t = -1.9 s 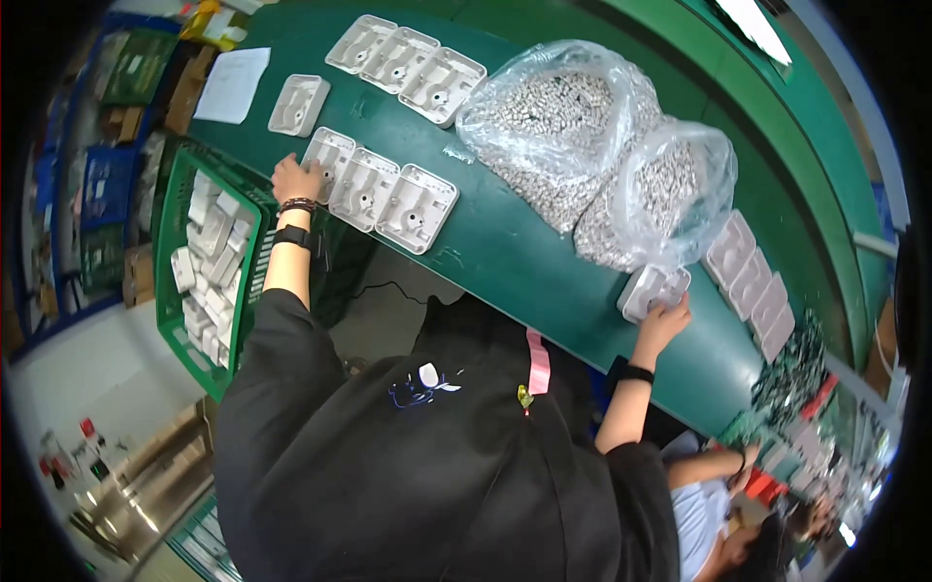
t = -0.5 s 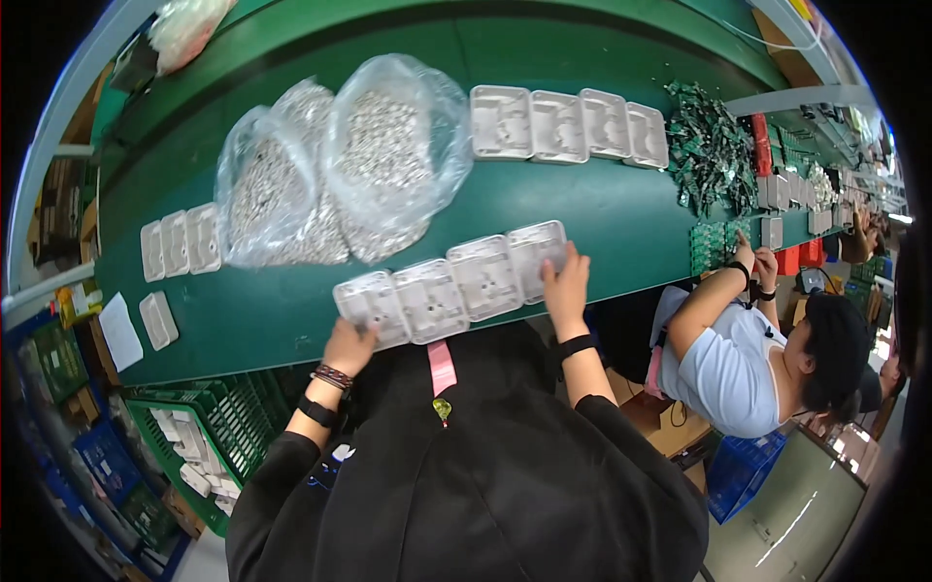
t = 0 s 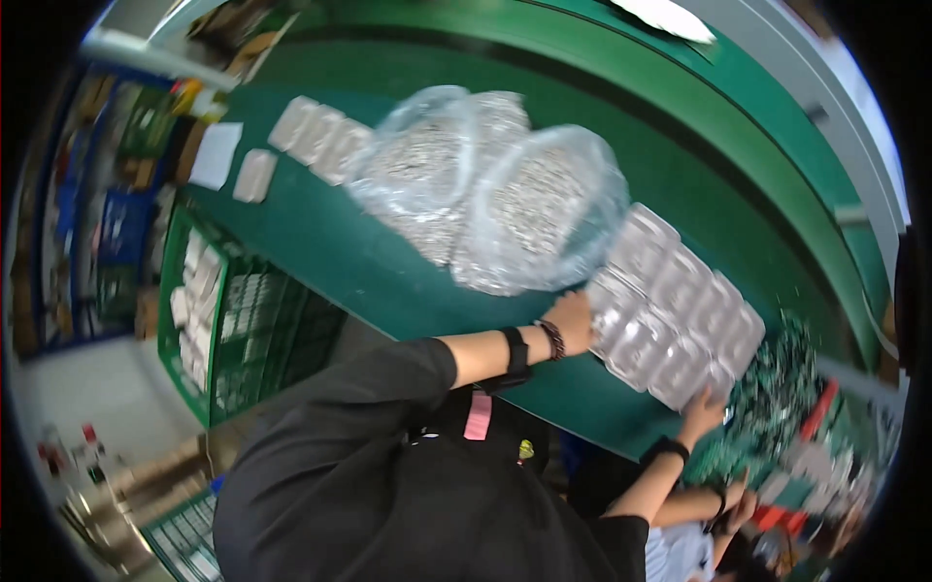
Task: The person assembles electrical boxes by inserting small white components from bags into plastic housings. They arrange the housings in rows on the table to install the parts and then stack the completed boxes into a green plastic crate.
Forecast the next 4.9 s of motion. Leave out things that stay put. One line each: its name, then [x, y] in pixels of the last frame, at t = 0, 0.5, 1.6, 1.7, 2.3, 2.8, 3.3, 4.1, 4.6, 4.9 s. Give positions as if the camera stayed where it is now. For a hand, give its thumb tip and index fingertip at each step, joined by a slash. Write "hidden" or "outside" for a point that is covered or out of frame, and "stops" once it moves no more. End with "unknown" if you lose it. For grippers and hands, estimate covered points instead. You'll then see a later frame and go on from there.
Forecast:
white plastic housing: [255, 175] [249, 176] [289, 126] [283, 138] [294, 235] [439, 318] [491, 328] [496, 335] [629, 235] [626, 250]
white plastic housing: [296, 125] [296, 125] [301, 130] [298, 136] [325, 245] [496, 341] [545, 364] [559, 378] [680, 274] [659, 275]
white plastic housing: [317, 137] [317, 137] [325, 142] [321, 149] [363, 267] [544, 372] [586, 397] [607, 421] [719, 309] [690, 302]
white plastic housing: [344, 151] [344, 151] [369, 168] [362, 175] [414, 296] [586, 400] [622, 421] [646, 449] [750, 334] [715, 333]
left hand: [592, 326]/[578, 304] [275, 173]/[266, 161] [298, 134]/[300, 126] [293, 149]/[294, 140] [310, 261]/[314, 239] [446, 351]/[459, 324] [503, 347]/[508, 322] [544, 345]/[518, 341] [669, 259]/[656, 257] [601, 308]/[594, 298]
right hand: [708, 385]/[724, 396] [381, 211]/[379, 194] [378, 166]/[398, 156] [369, 180]/[387, 168] [420, 313]/[443, 300] [587, 402]/[606, 394] [604, 408]/[625, 409] [611, 423]/[622, 428] [719, 321]/[728, 324] [710, 333]/[719, 331]

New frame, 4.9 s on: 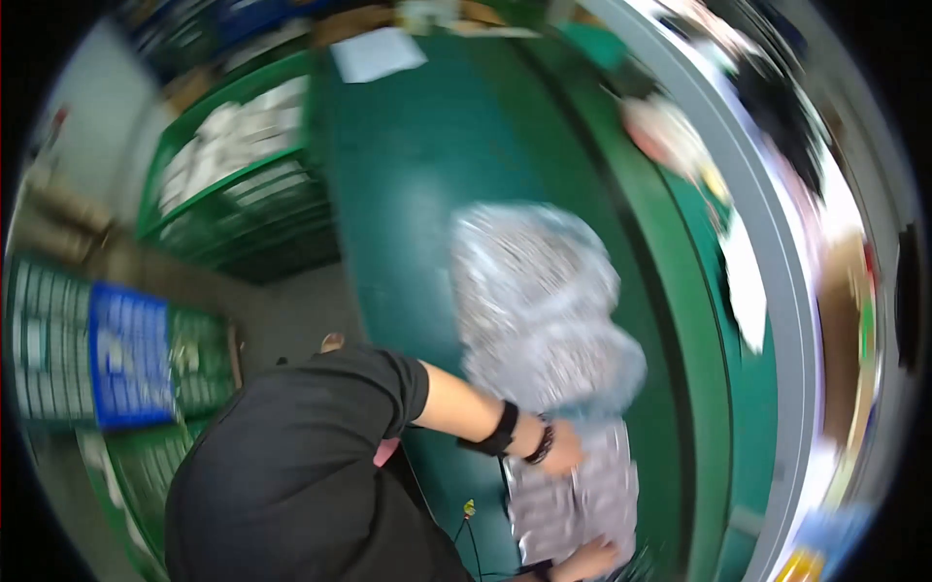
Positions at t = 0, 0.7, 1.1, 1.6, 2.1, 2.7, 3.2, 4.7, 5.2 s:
white plastic housing: [606, 480] hidden hidden hidden hidden [619, 494] stops
white plastic housing: [609, 511] hidden hidden hidden hidden [619, 529] stops
white plastic housing: hidden [263, 98] [276, 97] [281, 114] [270, 23] [422, 263] [429, 219] [430, 257] [440, 289]
white plastic housing: hidden [294, 100] [294, 100] [298, 113] [296, 29] [421, 291] [443, 320] [441, 311] [446, 342]
white plastic housing: hidden [310, 97] [310, 97] [314, 108] [314, 26] [426, 315] [434, 350] [446, 363] [451, 395]
white plastic housing: hidden [292, 80] [317, 85] [316, 92] outside [423, 331] [477, 433] [460, 414] hidden
left hand: [562, 475]/[561, 464] [205, 173]/[200, 172] [291, 106]/[282, 102] [295, 111]/[293, 125] [271, 54]/[276, 35] [377, 307]/[408, 295] [397, 255]/[420, 236] [424, 300]/[447, 275] [414, 235]/[436, 210]
right hand: [600, 538]/[604, 541] [286, 138]/[293, 118] [319, 110]/[336, 93] [312, 100]/[329, 97] [299, 48]/[346, 39] [423, 356]/[457, 381] [468, 459]/[481, 464] [438, 394]/[463, 402] [507, 430]/[524, 446]

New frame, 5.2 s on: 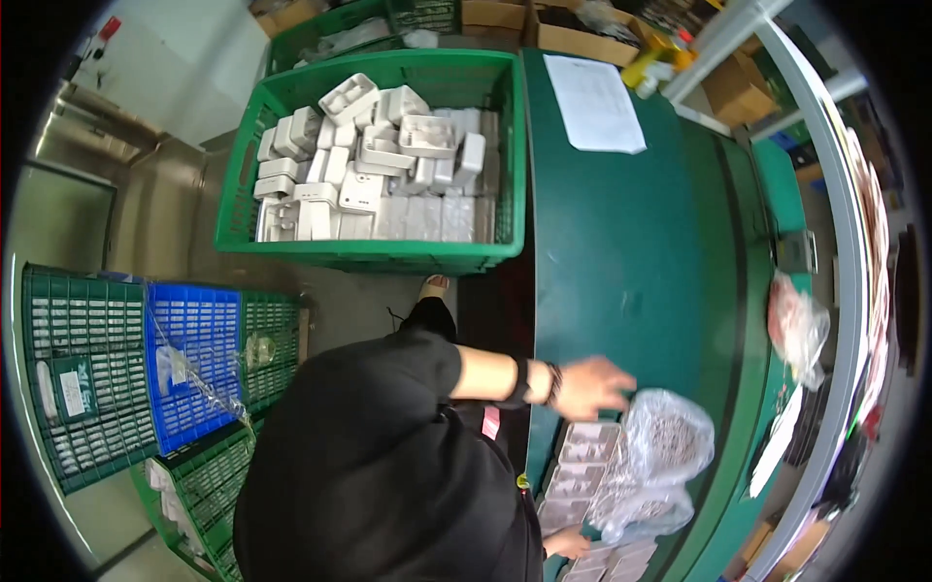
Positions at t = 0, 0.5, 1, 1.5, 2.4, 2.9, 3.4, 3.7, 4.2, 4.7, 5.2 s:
white plastic housing: [349, 97] [346, 108] [500, 209] [596, 348] [606, 406] stops
white plastic housing: hidden hidden [338, 133] [316, 123] [617, 318] [608, 303] [613, 312] stops
white plastic housing: hidden hidden hidden hidden hidden hidden [270, 180] [286, 182] [287, 113] [543, 180] [657, 255]
white plastic housing: hidden hidden hidden hidden hidden hidden [267, 197] [287, 198] [279, 166] [497, 258] [626, 415]
left hand: [596, 415]/[626, 407] [350, 138]/[348, 127] [363, 144]/[336, 114] [316, 117]/[291, 108] [574, 326]/[587, 348] [567, 327]/[572, 327] [325, 193]/[309, 163] [286, 216]/[299, 180] [268, 164]/[282, 140] [516, 215]/[546, 196] [646, 247]/[661, 242]
right hand: [582, 529]/[589, 542] [406, 183]/[414, 146] [538, 221]/[552, 215] [632, 379]/[632, 367] [573, 364]/[605, 368] [573, 362]/[594, 359] [480, 280]/[482, 268] [469, 264]/[469, 256] [397, 217]/[405, 194] [515, 270]/[549, 254] [640, 426]/[647, 418]

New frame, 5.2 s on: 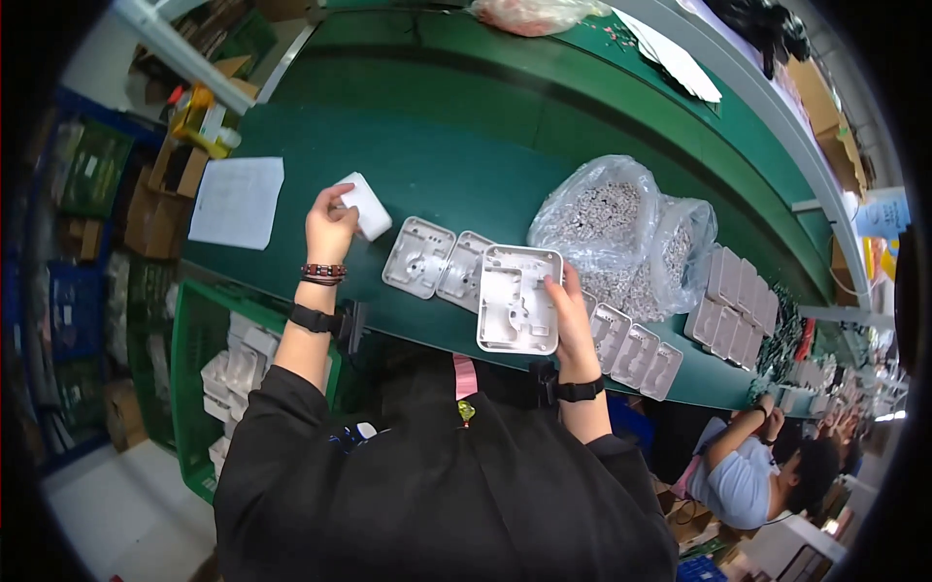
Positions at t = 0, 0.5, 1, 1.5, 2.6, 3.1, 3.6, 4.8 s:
white plastic housing: [361, 207] [361, 244] [369, 254] [376, 254] [376, 254] [376, 254] [376, 254] [353, 266]
white plastic housing: [520, 300] [542, 268] [505, 186] [512, 192] stops
white plastic housing: hidden hidden hidden hidden [258, 456] [381, 286] [454, 185] [458, 175]
white plastic housing: hidden hidden hidden hidden [225, 432] [320, 392] [371, 166] [407, 162]
left hand: [355, 211]/[355, 189] [345, 292]/[349, 293] [368, 303]/[376, 301] [274, 374]/[272, 366] [226, 446]/[226, 424] [305, 363]/[320, 357] [339, 179]/[340, 170] [342, 244]/[317, 248]
right hand: [547, 276]/[549, 253] [566, 254]/[563, 240] [504, 210]/[534, 182] [409, 334]/[395, 308] [279, 420]/[264, 400] [410, 271]/[413, 243] [482, 184]/[483, 173] [654, 366]/[669, 362]

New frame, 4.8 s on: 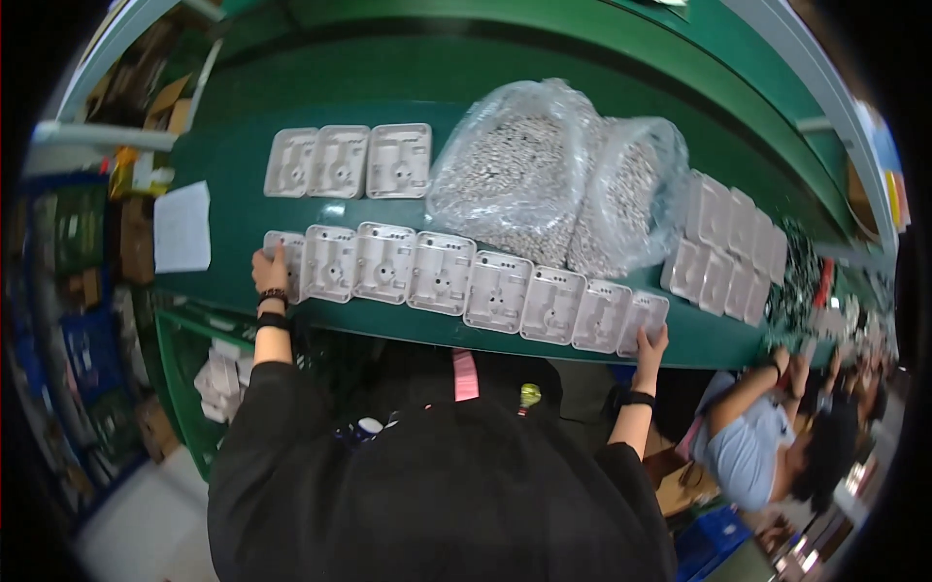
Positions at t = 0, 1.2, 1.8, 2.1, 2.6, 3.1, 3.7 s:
clear bag of small white components: [513, 167] [525, 170] [544, 167] [537, 159] [523, 161] stops
left hand: [279, 243]/[263, 249] [549, 198]/[558, 159] [511, 122]/[498, 94] [498, 139]/[490, 109] [457, 196]/[452, 170] [432, 176]/[438, 168] [495, 190]/[514, 188]
right hand: [639, 328]/[660, 322] [605, 370]/[604, 367] [543, 235]/[545, 224] [519, 170]/[524, 146] [542, 135]/[549, 124] [564, 126]/[559, 124] [563, 166]/[553, 163]

